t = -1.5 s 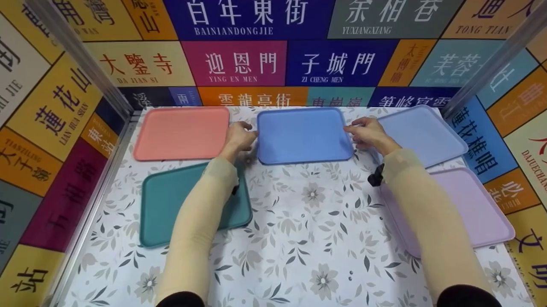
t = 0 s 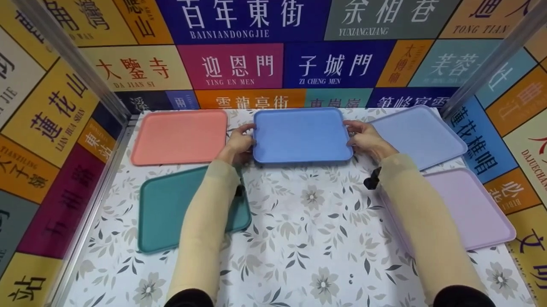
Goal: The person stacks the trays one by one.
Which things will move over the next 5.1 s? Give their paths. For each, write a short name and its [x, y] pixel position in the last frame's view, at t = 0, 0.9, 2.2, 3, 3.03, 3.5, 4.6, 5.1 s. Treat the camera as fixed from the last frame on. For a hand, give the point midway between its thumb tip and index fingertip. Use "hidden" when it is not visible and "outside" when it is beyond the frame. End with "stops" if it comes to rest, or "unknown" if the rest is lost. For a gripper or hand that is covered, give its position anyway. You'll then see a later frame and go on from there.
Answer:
medium blue tray: [302, 136] [304, 132] [308, 129] [314, 129] [314, 129] [310, 133] [301, 135] [300, 134]
left hand: [262, 131] [262, 129] [269, 130] [272, 129] [271, 128] [264, 116] [272, 121] [272, 126]
right hand: [351, 130] [356, 129] [331, 144] [338, 145] [339, 145] [347, 142] [343, 126] [338, 125]

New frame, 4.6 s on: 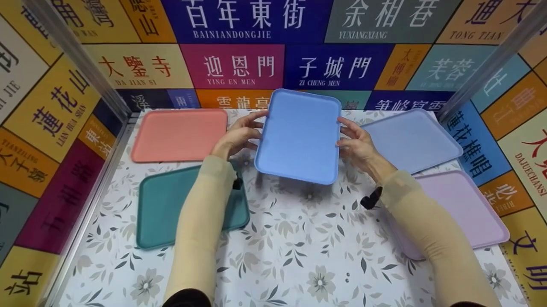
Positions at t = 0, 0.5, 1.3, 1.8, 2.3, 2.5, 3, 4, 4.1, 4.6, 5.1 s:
left hand: [272, 120] [272, 125] [273, 132] [272, 135] [273, 136] [274, 136] [271, 138] [245, 135] [241, 136] [220, 144] [188, 156]
right hand: [341, 127] [337, 126] [334, 132] [334, 135] [332, 138] [332, 139] [333, 139] [312, 140] [307, 142] [287, 151] [270, 160]

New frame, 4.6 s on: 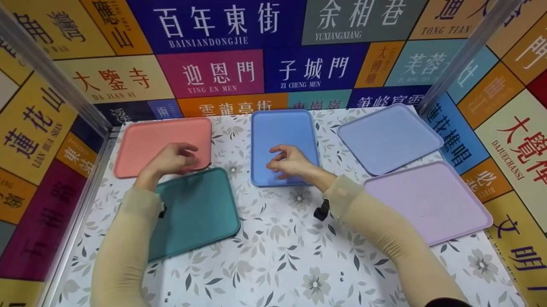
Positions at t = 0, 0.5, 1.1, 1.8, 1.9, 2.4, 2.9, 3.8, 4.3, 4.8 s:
dark green tray: [183, 214] [183, 214] [183, 214] [183, 214] [183, 214] [193, 214] [193, 211] [190, 201] [198, 194] [207, 187]
left hand: [205, 152] [173, 167] [144, 192] [132, 207] [134, 208] [137, 208] [139, 202] [135, 186] [140, 179] [151, 171]
right hand: [273, 155] [256, 165] [244, 176] [235, 184] [233, 185] [233, 190] [236, 189] [239, 177] [245, 170] [254, 163]

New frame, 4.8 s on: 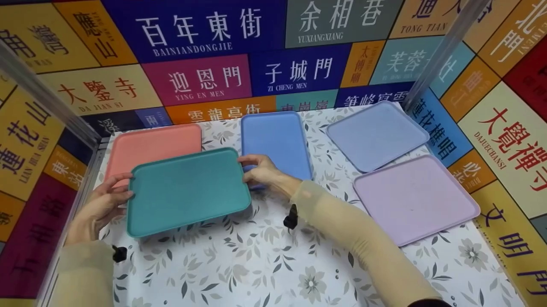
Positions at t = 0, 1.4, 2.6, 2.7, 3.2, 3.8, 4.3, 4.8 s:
dark green tray: [189, 191] [196, 156] [211, 146] [212, 147] [214, 147] [208, 156] [211, 161] [216, 159]
left hand: [141, 180] [152, 165] [173, 162] [175, 163] [167, 156] [173, 149] [180, 153] [186, 155]
right hand: [245, 167] [251, 147] [250, 149] [251, 149] [255, 147] [253, 148] [254, 146] [258, 142]

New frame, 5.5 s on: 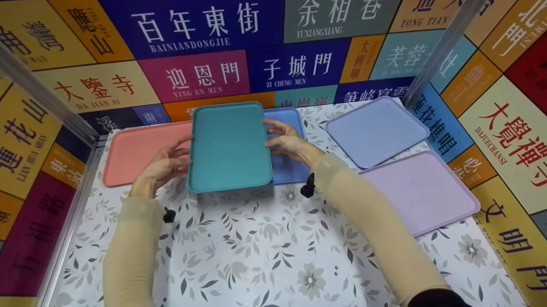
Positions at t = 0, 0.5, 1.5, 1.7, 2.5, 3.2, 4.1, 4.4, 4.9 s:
dark green tray: [229, 146] [250, 139] [273, 140] [273, 141] stops
left hand: [200, 144] [219, 137] [245, 140] [246, 143] [246, 146] [248, 148] [224, 139] [211, 138] [191, 140]
right hand: [269, 129] [287, 123] [308, 128] [309, 130] [308, 134] [310, 134] [288, 130] [275, 132] [252, 135]

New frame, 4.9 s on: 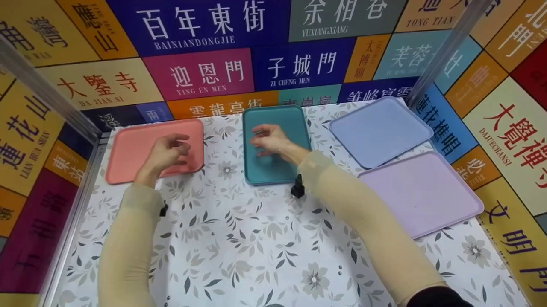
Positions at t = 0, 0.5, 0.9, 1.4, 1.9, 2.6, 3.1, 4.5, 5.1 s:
salmon pink tray: [154, 150] [154, 150] [154, 150] [154, 150] [158, 149] [164, 152] [165, 151] [193, 143] [207, 137]
left hand: [195, 138] [168, 139] [144, 146] [126, 153] [122, 150] [121, 155] [123, 158] [149, 149] [165, 144]
right hand: [256, 134] [235, 139] [223, 142] [212, 146] [206, 145] [213, 146] [217, 143] [246, 133] [263, 127]

